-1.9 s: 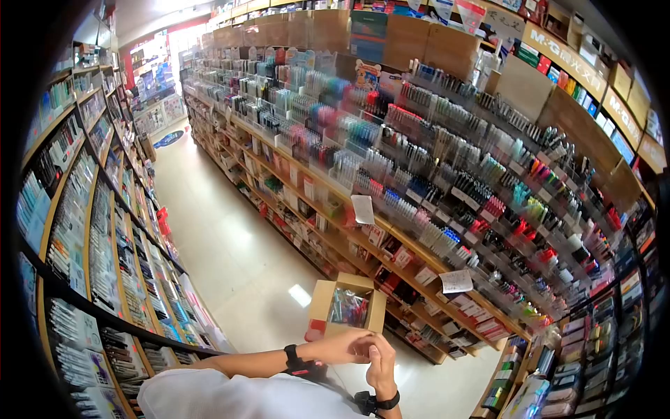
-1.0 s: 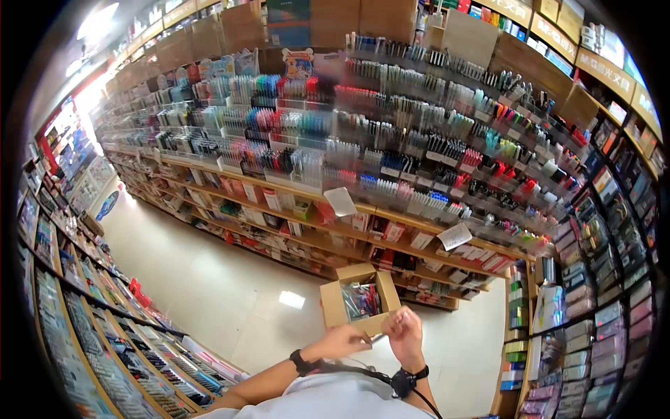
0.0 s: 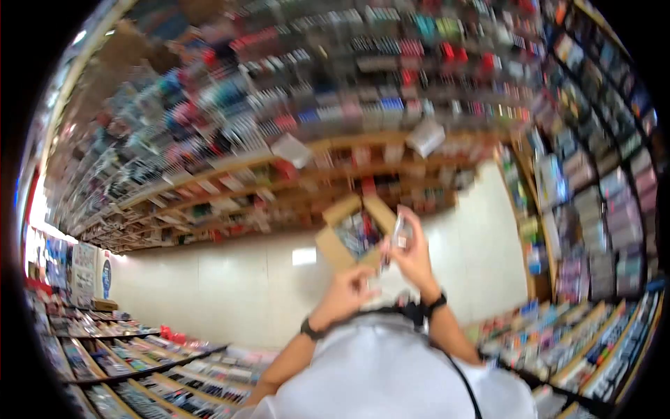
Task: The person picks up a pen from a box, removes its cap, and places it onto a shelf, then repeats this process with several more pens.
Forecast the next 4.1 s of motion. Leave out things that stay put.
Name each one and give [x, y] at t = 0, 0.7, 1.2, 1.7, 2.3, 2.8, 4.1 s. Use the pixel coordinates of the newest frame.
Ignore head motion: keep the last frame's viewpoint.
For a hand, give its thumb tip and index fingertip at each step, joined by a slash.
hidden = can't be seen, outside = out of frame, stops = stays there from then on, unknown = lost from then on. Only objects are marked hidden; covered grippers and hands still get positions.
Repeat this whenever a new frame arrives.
clear gel pen with dark grip: [396, 239] [421, 237] [407, 249] [400, 252] [396, 254] [397, 257] [416, 256]
left hand: [378, 288]/[373, 273] [399, 286]/[398, 269] [396, 284]/[393, 269] [395, 285]/[391, 273] [392, 288]/[388, 281] [394, 288]/[389, 279] [406, 266]/[407, 260]
right hand: [382, 242]/[402, 206] [413, 238]/[426, 207] [401, 243]/[410, 216] [394, 250]/[399, 220] [388, 255]/[396, 221] [390, 256]/[397, 225] [410, 258]/[416, 223]

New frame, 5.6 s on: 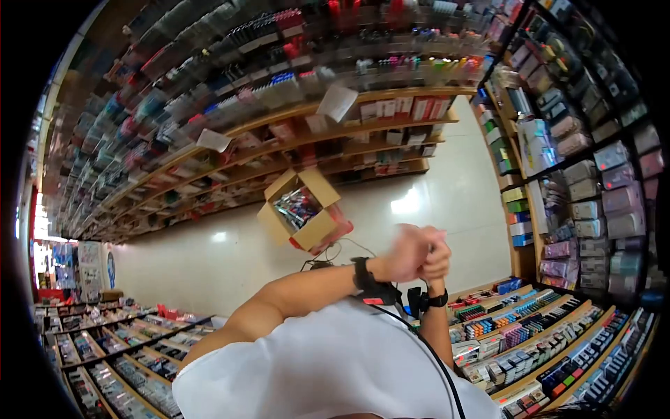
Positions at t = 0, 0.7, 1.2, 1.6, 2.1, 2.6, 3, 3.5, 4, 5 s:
clear gel pen with dark grip: hidden [393, 177] [410, 75] [443, 61] [480, 57] [473, 67] [478, 91] [473, 95] [464, 95] [422, 103]
left hand: [442, 227]/[416, 254] [387, 138]/[379, 168] [393, 64]/[390, 76] [431, 49]/[424, 60] [447, 34]/[473, 42] [438, 46]/[465, 52] [454, 60]/[477, 69] [468, 80]/[474, 85] [458, 77]/[462, 80] [409, 87]/[418, 90]
right hand: [406, 242]/[399, 225] [441, 236]/[446, 224] [475, 164]/[478, 154] [486, 132]/[485, 125] [501, 105]/[496, 97] [486, 107]/[478, 98] [482, 108]/[480, 111] [480, 111]/[480, 115] [471, 111]/[472, 116] [436, 119]/[437, 122]

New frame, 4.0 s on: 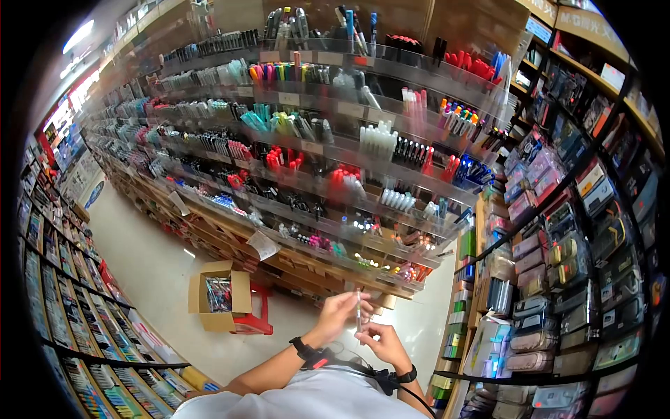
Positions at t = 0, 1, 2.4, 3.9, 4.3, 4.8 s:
clear gel pen with dark grip: [358, 313] [304, 302] [289, 285] [314, 271] [312, 275] [308, 274]
left hand: [357, 296]/[368, 297] [295, 283]/[308, 287] [282, 269]/[288, 267] [291, 255]/[297, 249] [290, 258]/[296, 253] [289, 258]/[295, 255]
right hand: [357, 332]/[359, 335] [307, 323]/[313, 325] [295, 304]/[299, 309] [326, 284]/[329, 283] [322, 283]/[324, 280] [319, 282]/[318, 280]

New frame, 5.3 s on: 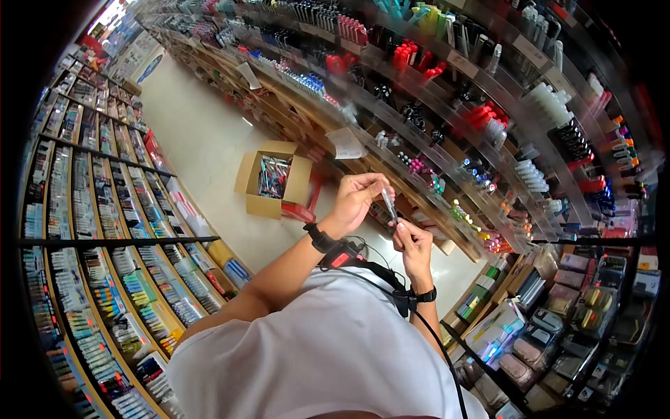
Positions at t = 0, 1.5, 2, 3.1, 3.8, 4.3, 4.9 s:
clear gel pen with dark grip: [390, 206] [218, 173] [191, 195] [161, 115] [209, 62] [221, 55] [226, 55]
left hand: [379, 180]/[387, 180] [213, 149]/[224, 152] [192, 171]/[206, 182] [160, 119]/[162, 123] [203, 66]/[209, 64] [217, 60]/[222, 56] [224, 59]/[227, 55]
right hand: [398, 221]/[388, 222] [220, 189]/[219, 198] [185, 208]/[187, 220] [159, 113]/[162, 114] [206, 60]/[214, 57] [222, 51]/[227, 49] [225, 53]/[225, 57]

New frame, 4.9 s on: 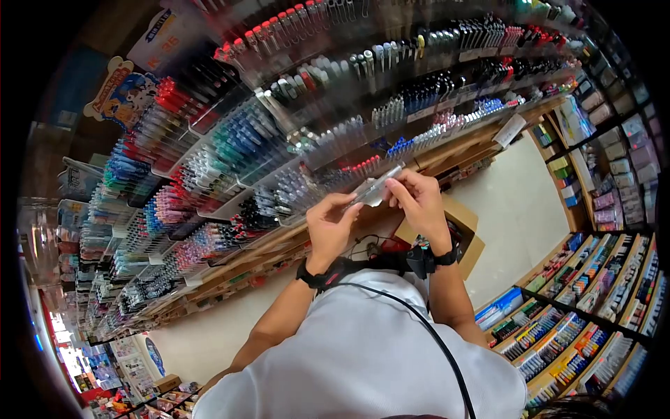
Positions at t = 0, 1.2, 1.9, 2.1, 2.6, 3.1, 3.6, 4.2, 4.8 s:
clear gel pen with dark grip: [374, 186] [376, 124] [368, 118] [372, 128] [369, 121] [369, 121] hidden hidden hidden
left hand: [358, 203]/[354, 194] [368, 221]/[366, 203] [365, 225]/[363, 209] [366, 227]/[365, 212] [369, 229]/[367, 212] [368, 229]/[366, 212] [366, 224]/[366, 211] [363, 218]/[359, 198] [360, 217]/[352, 188]
right hand: [389, 179]/[387, 187] [378, 114]/[384, 116] [368, 122]/[377, 128] [370, 132]/[377, 138] [374, 132]/[375, 111] [366, 143]/[371, 119] [361, 169]/[369, 170] [359, 191]/[365, 192] [358, 200]/[362, 197]

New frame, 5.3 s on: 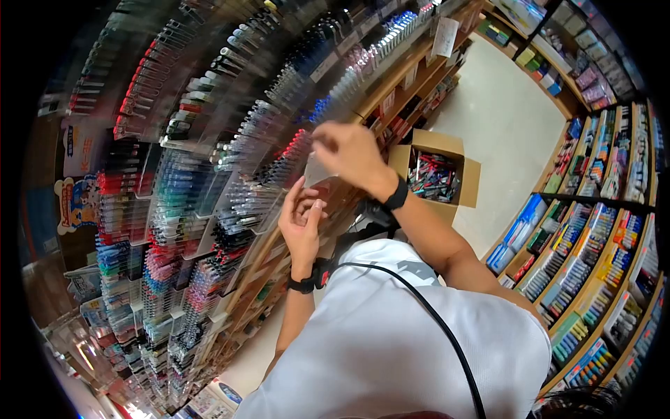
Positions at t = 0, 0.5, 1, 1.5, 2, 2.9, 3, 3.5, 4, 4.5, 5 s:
clear gel pen with green label: hidden hidden hidden hidden hidden hidden hidden [352, 66] [336, 99] [280, 162] [286, 176]
right hand: [318, 143]/[319, 133] [359, 89]/[362, 74] [356, 83]/[357, 69] [351, 92]/[355, 75] [351, 91]/[356, 73] [360, 82]/[358, 68] [361, 74]/[356, 63] [354, 59]/[352, 57] [363, 47]/[352, 50] [269, 98]/[254, 86] [264, 58]/[259, 53]

